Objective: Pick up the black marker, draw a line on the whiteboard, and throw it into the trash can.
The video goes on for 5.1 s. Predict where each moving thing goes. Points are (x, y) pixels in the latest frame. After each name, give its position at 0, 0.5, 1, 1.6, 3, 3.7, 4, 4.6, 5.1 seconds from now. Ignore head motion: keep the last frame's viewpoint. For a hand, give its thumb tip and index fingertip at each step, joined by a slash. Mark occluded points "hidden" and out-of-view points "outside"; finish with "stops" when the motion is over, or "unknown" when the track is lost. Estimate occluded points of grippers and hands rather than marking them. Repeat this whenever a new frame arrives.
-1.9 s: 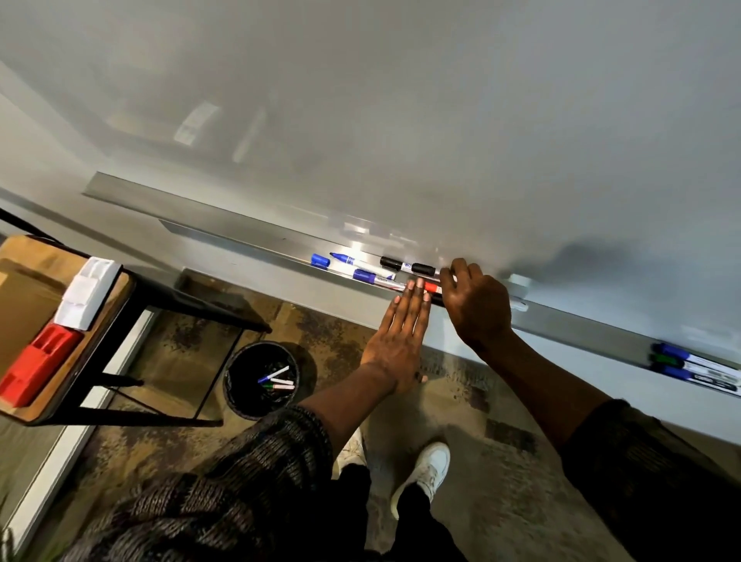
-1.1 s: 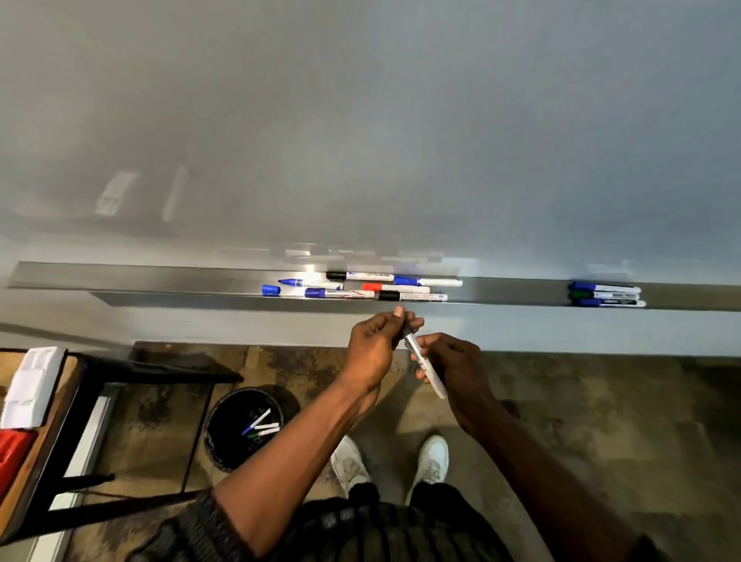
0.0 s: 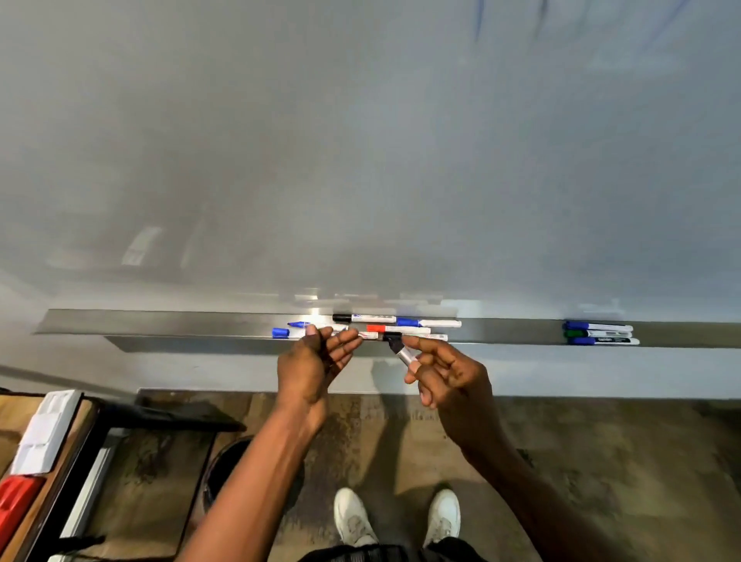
white marker with black cap: (408, 358) (509, 133) hidden outside (461, 229) (448, 277) (440, 315) (365, 409) (269, 509)
left hand: (310, 326)/(333, 334) (305, 115)/(307, 79) outside outside (346, 194)/(385, 181) (364, 256)/(402, 259) (381, 292)/(415, 291) (318, 391)/(341, 387) (216, 512)/(241, 521)
right hand: (419, 359)/(408, 348) (448, 180)/(475, 109) outside outside (453, 228)/(443, 219) (434, 287)/(429, 266) (433, 312)/(431, 313) (361, 403)/(346, 407) (268, 528)/(264, 521)

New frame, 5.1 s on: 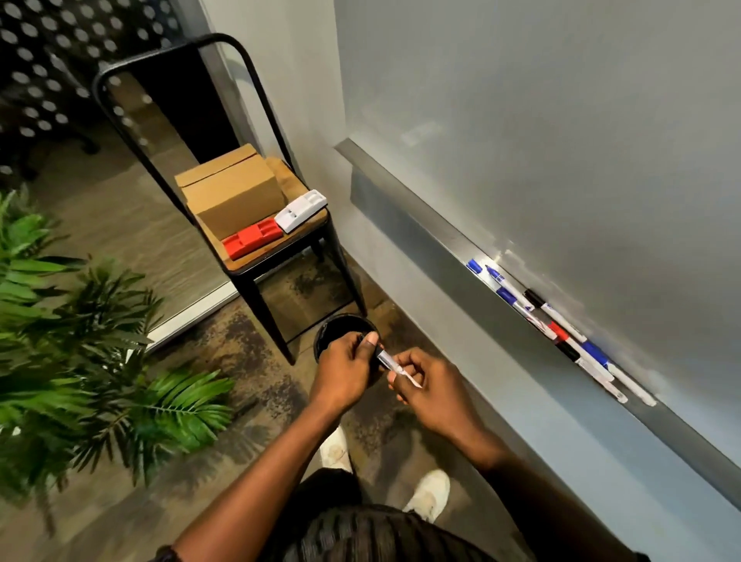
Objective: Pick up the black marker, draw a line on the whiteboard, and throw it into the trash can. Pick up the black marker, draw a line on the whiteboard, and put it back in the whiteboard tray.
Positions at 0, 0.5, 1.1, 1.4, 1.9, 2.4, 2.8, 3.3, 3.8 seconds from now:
white marker with black cap: (394, 365) (329, 355) (345, 325) (331, 331) hidden hidden hidden hidden hidden
left hand: (367, 333)/(373, 354) (315, 337)/(307, 353) (313, 369)/(290, 326) (315, 368)/(291, 329) (321, 356)/(307, 307) (378, 356)/(383, 301) (431, 384)/(449, 328) (515, 400)/(535, 345) (538, 397)/(561, 331)
right hand: (389, 374)/(388, 368) (336, 365)/(338, 360) (345, 334)/(356, 332) (337, 340)/(354, 322) (341, 345)/(361, 318) (397, 349)/(429, 332) (456, 394)/(501, 382) (565, 427)/(607, 414) (598, 410)/(620, 394)

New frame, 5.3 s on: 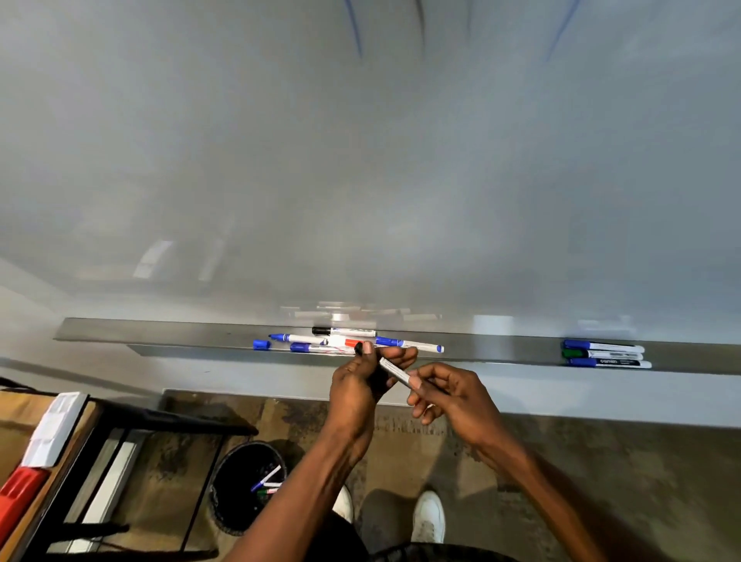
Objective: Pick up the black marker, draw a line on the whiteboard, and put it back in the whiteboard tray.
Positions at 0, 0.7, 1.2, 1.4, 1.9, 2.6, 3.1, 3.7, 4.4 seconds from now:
black marker with blue lettering: (396, 372) (375, 367) (386, 378) (389, 344) (380, 281) outside outside (317, 89) (293, 291)
left hand: (367, 345)/(397, 358) (331, 334)/(356, 347) (209, 342)/(237, 339) (225, 322)/(255, 325) (268, 265)/(297, 276) (144, 23)/outside (185, 51)/outside (178, 58)/(167, 5) (226, 223)/(283, 235)
right hand: (413, 380)/(407, 380) (368, 365)/(361, 358) (376, 371)/(374, 380) (393, 348)/(381, 351) (389, 289)/(391, 278) outside unknown

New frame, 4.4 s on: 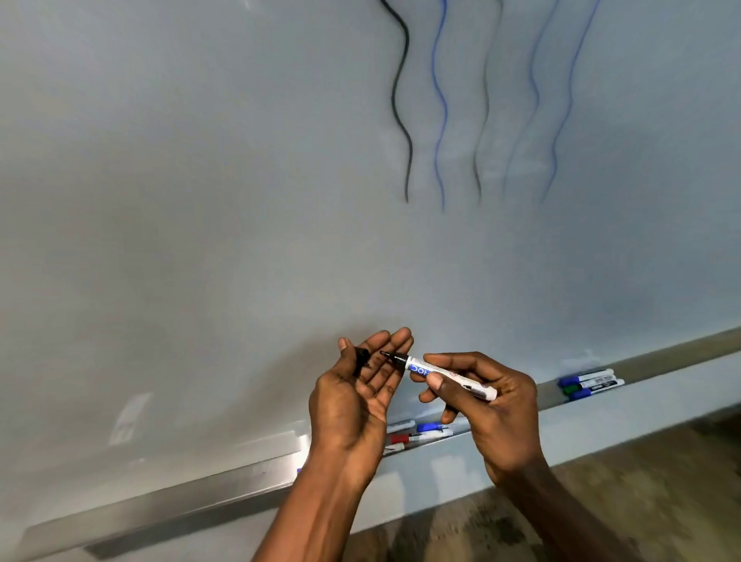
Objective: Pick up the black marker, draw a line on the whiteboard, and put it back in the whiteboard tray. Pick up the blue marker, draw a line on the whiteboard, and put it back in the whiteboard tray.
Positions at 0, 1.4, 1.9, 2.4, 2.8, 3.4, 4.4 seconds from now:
black marker with blue lettering: (442, 375) (548, 388) (550, 393) (539, 405) (541, 404) (548, 402) (548, 402)
left hand: (349, 339)/(390, 339) (529, 368)/(540, 381) (537, 461)/(500, 410) (537, 489)/(497, 417) (526, 484)/(498, 417) (463, 487)/(411, 437) (450, 447)/(405, 426)
right hand: (435, 379)/(434, 361) (542, 390)/(539, 394) (554, 407)/(547, 392) (549, 419)/(538, 402) (551, 419)/(539, 400) (483, 421)/(472, 413) (470, 444)/(465, 438)

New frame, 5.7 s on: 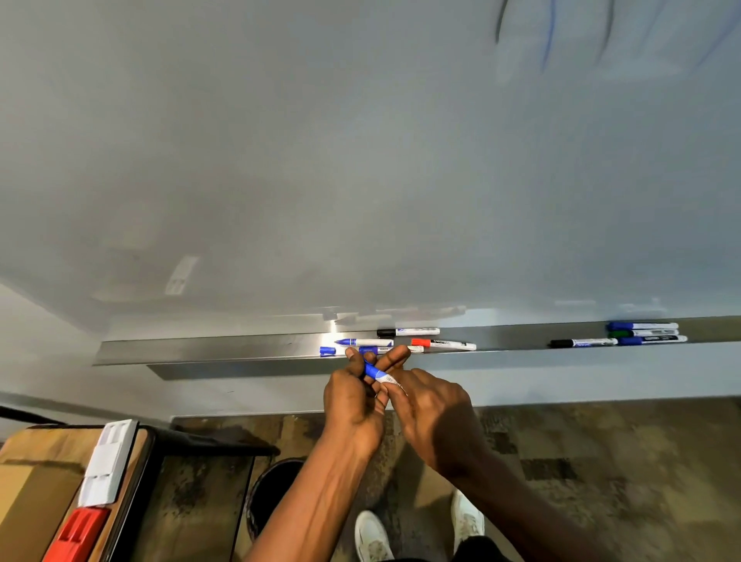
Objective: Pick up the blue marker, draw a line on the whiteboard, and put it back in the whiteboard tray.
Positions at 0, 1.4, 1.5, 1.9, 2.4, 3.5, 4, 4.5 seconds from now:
white marker with blue cap: (386, 378) (500, 157) (520, 76) outside outside (472, 295) (456, 329) (450, 358)
left hand: (357, 353)/(377, 358) (337, 165)/(326, 130) (330, 102)/(311, 56) (346, 37)/outside (341, 44)/outside (365, 238)/(412, 240) (391, 275)/(438, 284) (426, 317)/(458, 342)
right hand: (393, 381)/(388, 375) (477, 137)/(492, 139) (500, 52)/(518, 46) outside outside (460, 299)/(458, 275) (448, 336)/(449, 309) (449, 354)/(447, 359)

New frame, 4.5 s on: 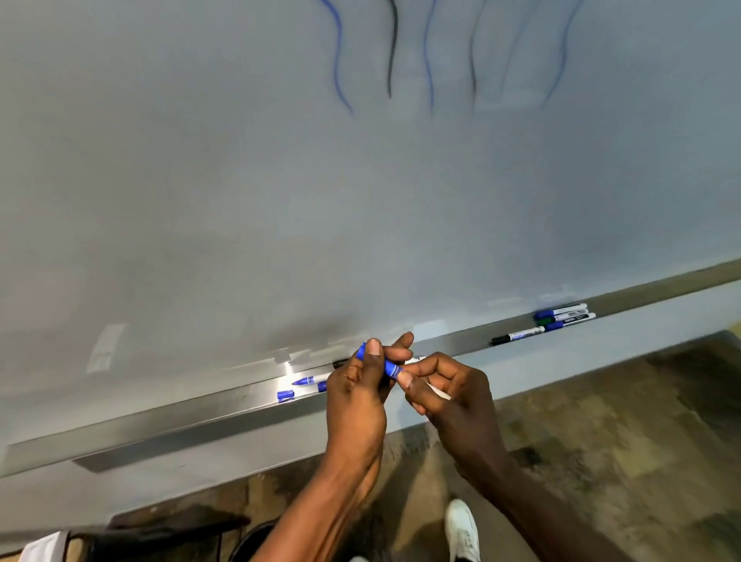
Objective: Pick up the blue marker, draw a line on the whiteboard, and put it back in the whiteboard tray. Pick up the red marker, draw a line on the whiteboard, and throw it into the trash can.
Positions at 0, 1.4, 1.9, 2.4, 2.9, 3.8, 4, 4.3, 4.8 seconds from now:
white marker with blue cap: (405, 375) (506, 329) (503, 335) (516, 330) stops
white marker with red cap: (398, 363) (398, 363) (398, 363) (398, 363) (398, 363) (407, 354) (406, 378) (387, 415) (360, 422)
left hand: (376, 342)/(409, 359) (484, 406)/(458, 350) (485, 412)/(454, 352) (456, 400)/(425, 356) (410, 416)/(357, 372) (400, 406)/(357, 370) (380, 377)/(374, 370) (352, 379)/(378, 387) (316, 397)/(337, 400)
right hand: (403, 372)/(401, 378) (521, 330)/(515, 325) (522, 340)/(517, 331) (496, 345)/(489, 333) (422, 358)/(416, 350) (421, 365)/(421, 365) (421, 384)/(414, 387) (398, 407)/(383, 420) (366, 420)/(361, 445)

